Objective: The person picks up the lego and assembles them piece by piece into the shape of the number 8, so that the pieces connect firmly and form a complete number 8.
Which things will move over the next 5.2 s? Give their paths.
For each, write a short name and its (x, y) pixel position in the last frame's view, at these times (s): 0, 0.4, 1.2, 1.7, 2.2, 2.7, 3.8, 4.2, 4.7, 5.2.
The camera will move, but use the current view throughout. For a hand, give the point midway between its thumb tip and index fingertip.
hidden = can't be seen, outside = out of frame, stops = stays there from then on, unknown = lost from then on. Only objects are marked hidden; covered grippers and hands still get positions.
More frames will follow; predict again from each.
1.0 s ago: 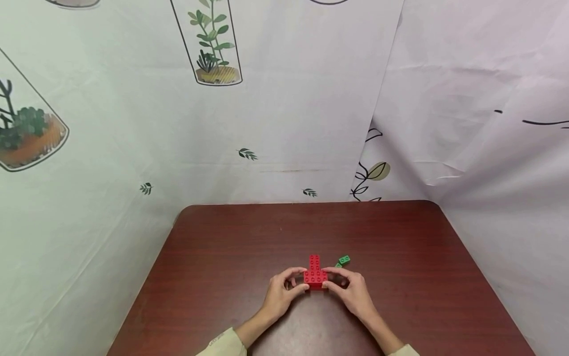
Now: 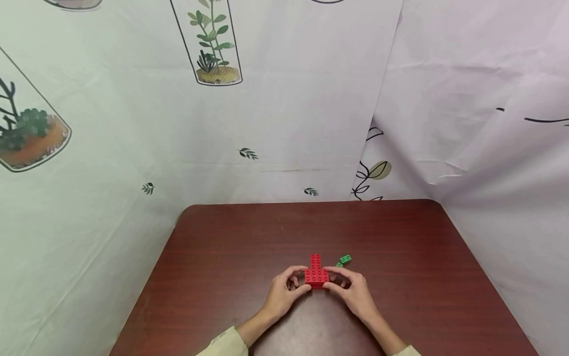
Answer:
right hand: (321, 280) (329, 277) (349, 265) (346, 263) (344, 261) (342, 261) (341, 261) (341, 261) (341, 260) (336, 260)

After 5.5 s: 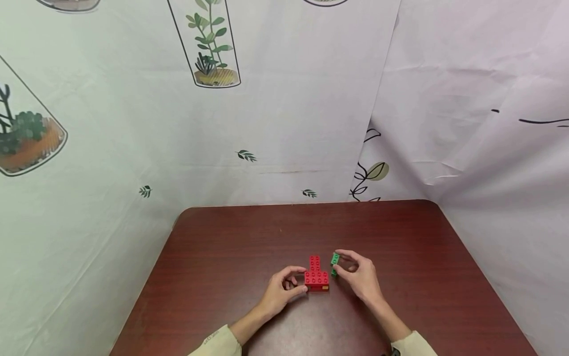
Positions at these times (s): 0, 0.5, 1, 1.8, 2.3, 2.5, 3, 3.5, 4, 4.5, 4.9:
small green lego brick: (335, 259) (330, 265) (327, 272) stops
right hand: (332, 263) (325, 270) (322, 277) stops

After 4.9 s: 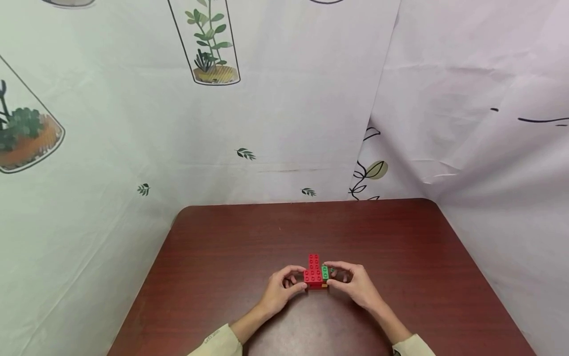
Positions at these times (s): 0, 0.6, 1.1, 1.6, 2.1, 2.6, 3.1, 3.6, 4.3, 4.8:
small green lego brick: (334, 271) (334, 271) (334, 271) (334, 267) (334, 267) (334, 267) (334, 268) (334, 270) (333, 261) (324, 259)
right hand: (323, 277) (333, 268) (331, 270) (332, 271) (331, 271) (331, 272) (330, 273) (330, 275) (331, 265) (321, 263)

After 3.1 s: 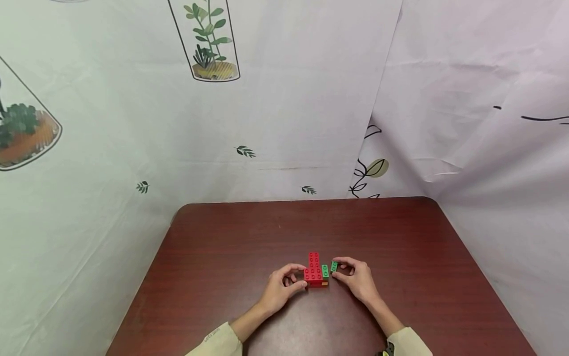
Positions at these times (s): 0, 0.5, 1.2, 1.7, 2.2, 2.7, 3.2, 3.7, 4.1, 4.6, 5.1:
small green lego brick: (334, 267) (334, 269) (334, 259) (324, 258) (314, 263) (310, 267) (308, 270) stops
right hand: (330, 271) (329, 273) (331, 263) (320, 262) (309, 267) (305, 272) (303, 274) stops

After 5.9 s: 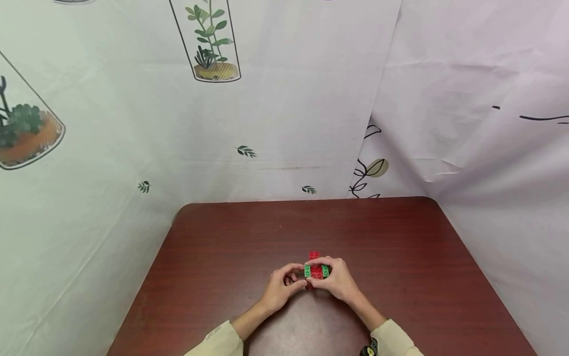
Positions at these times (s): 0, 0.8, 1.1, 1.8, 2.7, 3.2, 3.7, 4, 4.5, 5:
left hand: (303, 279) (303, 279) (301, 278) (298, 259) (312, 257) (313, 260) (313, 260) (312, 259) (310, 257) (306, 254)
right hand: (303, 276) (306, 275) (314, 274) (319, 278) stops

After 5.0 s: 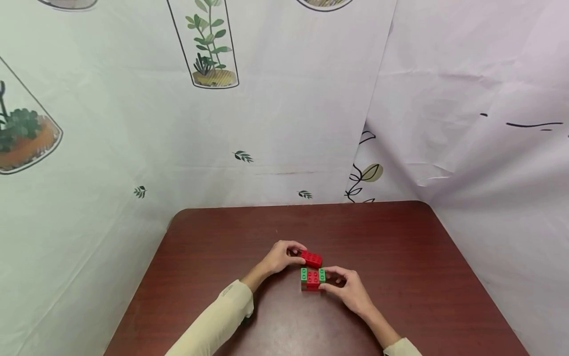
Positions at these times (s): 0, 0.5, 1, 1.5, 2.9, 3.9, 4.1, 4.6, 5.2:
red rectangular lego brick: (311, 259) (309, 253) (311, 257) (314, 267) (313, 272) stops
left hand: (303, 259) (300, 255) (301, 261) (304, 271) (303, 275) stops

